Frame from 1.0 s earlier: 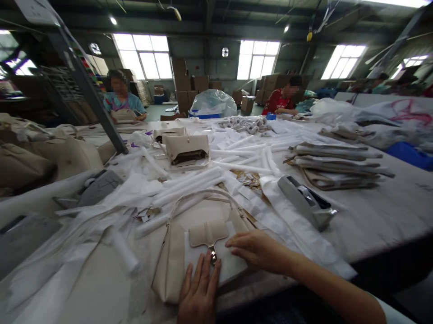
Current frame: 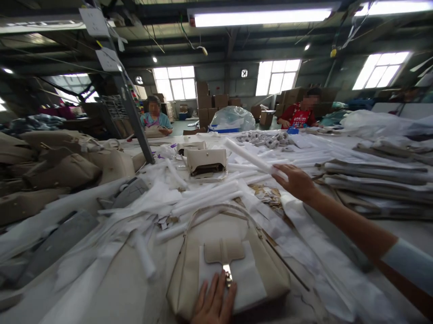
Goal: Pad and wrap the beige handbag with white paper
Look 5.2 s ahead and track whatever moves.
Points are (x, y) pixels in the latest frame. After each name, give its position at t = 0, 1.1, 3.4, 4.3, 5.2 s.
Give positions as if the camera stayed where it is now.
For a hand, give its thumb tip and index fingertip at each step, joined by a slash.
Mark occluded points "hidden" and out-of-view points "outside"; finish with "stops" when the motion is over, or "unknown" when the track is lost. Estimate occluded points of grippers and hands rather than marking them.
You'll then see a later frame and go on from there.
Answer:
beige handbag: (227, 265) (226, 271) (219, 271) (222, 271) (222, 271)
flat white foam pad: hidden hidden (209, 198) (220, 274) (227, 276)
left hand: (218, 302)/(234, 283) (218, 303)/(231, 281) (230, 296)/(234, 281) (228, 305)/(235, 289) (231, 312)/(239, 281)
right hand: (274, 176)/(272, 167) (268, 320)/(253, 308) (208, 179)/(209, 173) (244, 286)/(221, 277) (241, 297)/(228, 287)

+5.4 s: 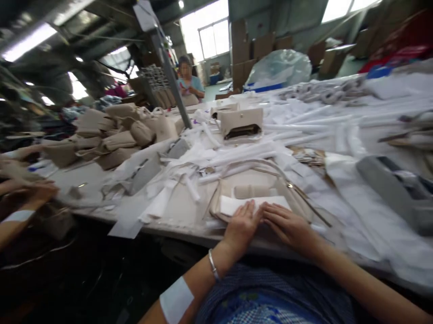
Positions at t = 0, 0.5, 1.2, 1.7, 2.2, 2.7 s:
beige handbag: (257, 198) (256, 199) (247, 199) (243, 193) (242, 191) (240, 190)
white foam roll: hidden (261, 226) (261, 214) (253, 205) (253, 200) (253, 199)
flat white foam pad: (253, 206) (253, 205) (243, 199) (235, 193) (233, 192) (232, 191)
left hand: (256, 220)/(264, 204) (248, 219)/(266, 209) (247, 220)/(258, 203) (241, 209)/(247, 194) (242, 206)/(243, 189) (241, 205)/(243, 188)
right hand: (272, 223)/(259, 215) (295, 235)/(292, 236) (275, 224)/(276, 215) (306, 220)/(297, 211) (326, 209)/(325, 211) (328, 198)/(332, 200)

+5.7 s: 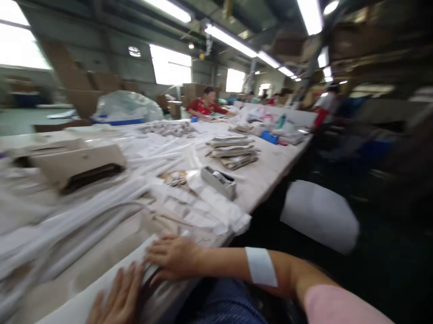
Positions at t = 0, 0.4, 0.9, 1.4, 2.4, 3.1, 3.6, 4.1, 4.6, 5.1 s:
beige handbag: hidden (101, 283) (104, 276) (103, 277) (101, 280) (101, 280) (101, 280) (101, 280) (108, 277) (109, 276)
thin white paper strip: hidden (163, 278) (167, 276) (158, 299) (144, 257) (150, 257) (154, 254) (145, 251) (149, 250) (147, 247)
right hand: (150, 274)/(146, 260) (130, 228)/(130, 221) (130, 227)/(132, 223) (131, 210)/(135, 211) (168, 273)/(156, 285) (142, 235)/(130, 230) (149, 246)/(141, 251) (160, 262)/(146, 254) (167, 282)/(151, 280) (159, 295)/(160, 297)

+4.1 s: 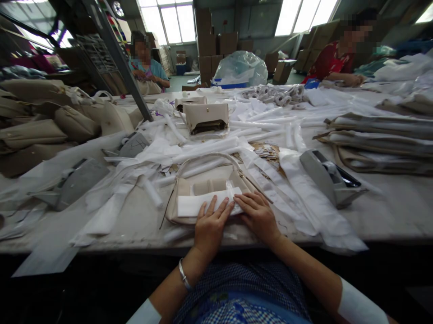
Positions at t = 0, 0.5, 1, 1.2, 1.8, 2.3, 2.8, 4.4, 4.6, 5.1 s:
thin white paper strip: (232, 196) (236, 198) (233, 195) (236, 194) (236, 196) (237, 236) (233, 197) stops
left hand: (222, 216)/(233, 203) (228, 215)/(233, 203) (225, 215)/(233, 202) (226, 216)/(234, 203) (228, 216)/(235, 204) (229, 215)/(234, 203) (229, 215)/(234, 207) (225, 224)/(229, 213) (225, 216)/(234, 205) (223, 217)/(234, 206)
right hand: (239, 212)/(233, 199) (243, 229)/(235, 219) (234, 232)/(232, 233) (252, 241)/(243, 242) (247, 239)/(238, 239) (249, 250)/(239, 251) (241, 202)/(236, 203) (269, 188)/(266, 183) (340, 164)/(337, 163) (333, 163)/(336, 167)

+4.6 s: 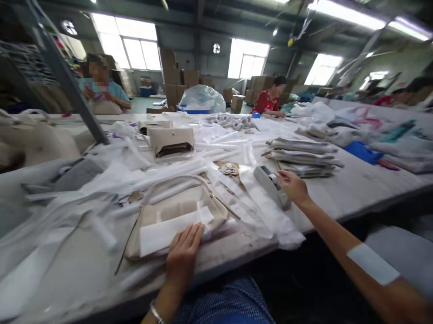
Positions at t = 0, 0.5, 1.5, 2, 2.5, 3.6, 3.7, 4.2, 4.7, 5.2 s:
flat white foam pad: (176, 230) (173, 233) (170, 234) (175, 233) (185, 228) (175, 229) stops
thin white paper strip: (204, 216) (203, 218) (203, 216) (208, 216) (217, 215) (200, 220) stops
piece of clear tape: hidden (276, 185) (299, 211) (307, 209) (254, 220) (204, 226) (204, 232) (202, 224) stops
left hand: (193, 240)/(201, 226) (190, 241)/(201, 227) (191, 242)/(201, 226) (191, 245)/(204, 226) (193, 243)/(202, 226) (197, 237)/(201, 227) (197, 238)/(201, 227) (196, 238)/(201, 227) (203, 245)/(202, 228) (201, 238)/(202, 228)
right hand: (275, 176)/(274, 175) (272, 175)/(275, 178) (298, 205)/(298, 209) (304, 208)/(300, 206) (242, 225)/(244, 221) (207, 235)/(212, 231) (208, 245)/(213, 238) (208, 233)/(210, 230) (205, 233)/(208, 230) (213, 225)/(213, 231)

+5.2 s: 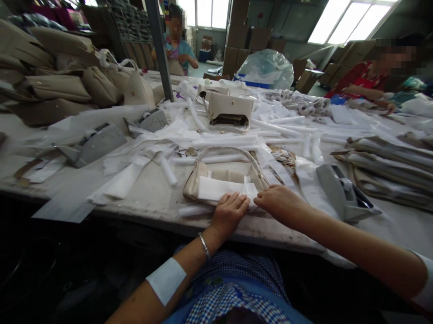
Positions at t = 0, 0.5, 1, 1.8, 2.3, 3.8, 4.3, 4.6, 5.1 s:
beige handbag: (225, 183) (225, 183) (225, 183) (225, 183) (226, 185) (224, 175) (232, 169) (226, 153) (225, 155)
white foam roll: (196, 210) (196, 210) (196, 210) (196, 210) (196, 210) (234, 191) (236, 179) (222, 162) (224, 164)
flat white foam pad: (227, 190) (224, 190) (228, 191) (226, 191) (224, 190) (226, 180) (231, 169) (221, 144) (219, 153)
thin white paper strip: (250, 192) (249, 196) (251, 195) (251, 194) (251, 195) (251, 175) (255, 162) (240, 149) (240, 152)
piece of clear tape: (253, 200) (247, 193) (247, 189) hidden hidden hidden hidden hidden hidden
thin white paper strip: hidden hidden hidden hidden hidden (295, 188) (295, 188) (282, 185) (262, 193)
left hand: (247, 208)/(249, 201) (249, 207)/(250, 200) (249, 207)/(252, 198) (248, 207)/(250, 198) (242, 212)/(251, 197) (207, 202)/(216, 186) (211, 194)/(218, 180) (209, 183)/(205, 164) (208, 185)/(205, 168)
right hand: (265, 202)/(261, 207) (252, 196)/(251, 193) (245, 189)/(250, 182) (240, 185)/(238, 171) (250, 203)/(246, 189) (228, 200)/(224, 194) (262, 205)/(259, 192) (286, 206)/(280, 206) (252, 206)/(255, 191)

